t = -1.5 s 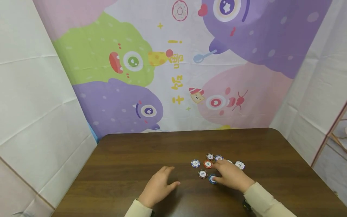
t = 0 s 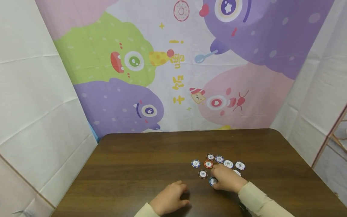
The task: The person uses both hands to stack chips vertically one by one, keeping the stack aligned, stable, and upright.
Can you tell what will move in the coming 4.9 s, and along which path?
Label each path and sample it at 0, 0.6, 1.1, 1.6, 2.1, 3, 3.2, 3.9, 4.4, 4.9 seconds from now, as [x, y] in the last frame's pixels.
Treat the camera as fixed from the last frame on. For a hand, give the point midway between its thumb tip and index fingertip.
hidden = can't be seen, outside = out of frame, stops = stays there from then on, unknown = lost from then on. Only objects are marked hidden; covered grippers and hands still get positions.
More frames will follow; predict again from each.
light blue poker chip: [213, 181] [203, 192] [198, 198] [196, 198] stops
right hand: [211, 179] [201, 189] [197, 195] [194, 195] [194, 194] [200, 174] stops

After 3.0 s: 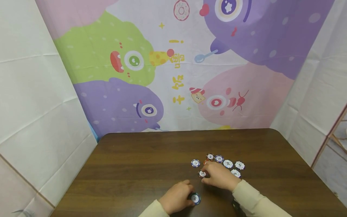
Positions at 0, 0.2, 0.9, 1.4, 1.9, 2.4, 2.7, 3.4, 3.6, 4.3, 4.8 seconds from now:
dark brown poker chip: [202, 174] [202, 174] [202, 174] [202, 174] [204, 176] [200, 185] [198, 192] [195, 196] stops
right hand: [200, 174] [201, 173] [202, 173] [201, 172] [202, 173] [198, 182] [196, 189] [193, 194] [193, 194] [192, 196] [193, 190]

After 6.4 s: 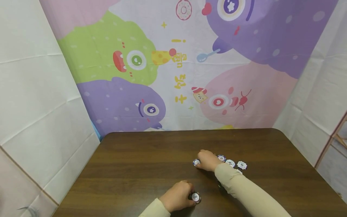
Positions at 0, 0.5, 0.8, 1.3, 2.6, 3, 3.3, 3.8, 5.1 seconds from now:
dark blue poker chip: [197, 163] [198, 165] [199, 168] [201, 179] [196, 195] stops
right hand: [197, 162] [198, 164] [199, 166] [198, 176] [193, 193] [194, 194] [194, 195] [194, 194] [224, 172]

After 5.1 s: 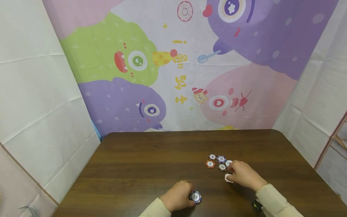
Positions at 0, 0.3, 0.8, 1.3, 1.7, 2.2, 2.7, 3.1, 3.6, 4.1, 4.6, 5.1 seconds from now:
white poker chip marked 100: [228, 178] [229, 178] [229, 178] [229, 177] [228, 177] [224, 176] [213, 178] [206, 184] [198, 193] [196, 196] stops
right hand: [224, 173] [228, 175] [228, 176] [227, 177] [227, 175] [222, 174] [210, 177] [203, 181] [197, 190] [195, 193] stops

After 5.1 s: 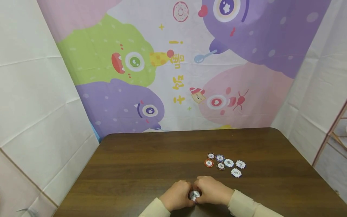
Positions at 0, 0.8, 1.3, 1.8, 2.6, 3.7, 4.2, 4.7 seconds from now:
white poker chip marked 5: [236, 172] [236, 172] [236, 172] [235, 172] [235, 172] [230, 171] [219, 173] [206, 179]
right hand: [194, 193] [210, 172] [225, 167] [232, 168] [232, 172] [228, 170] [218, 171] [204, 177]

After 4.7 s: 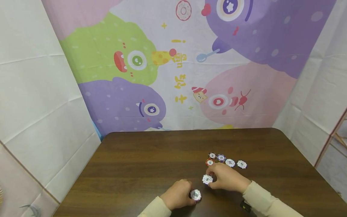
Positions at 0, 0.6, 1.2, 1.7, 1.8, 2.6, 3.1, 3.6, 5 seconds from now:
white poker chip marked 5: [207, 179] [199, 189] [196, 193] stops
right hand: [205, 177] [197, 186] [196, 191] [196, 192] [196, 191] [195, 185] [212, 168] [228, 159] [237, 163]

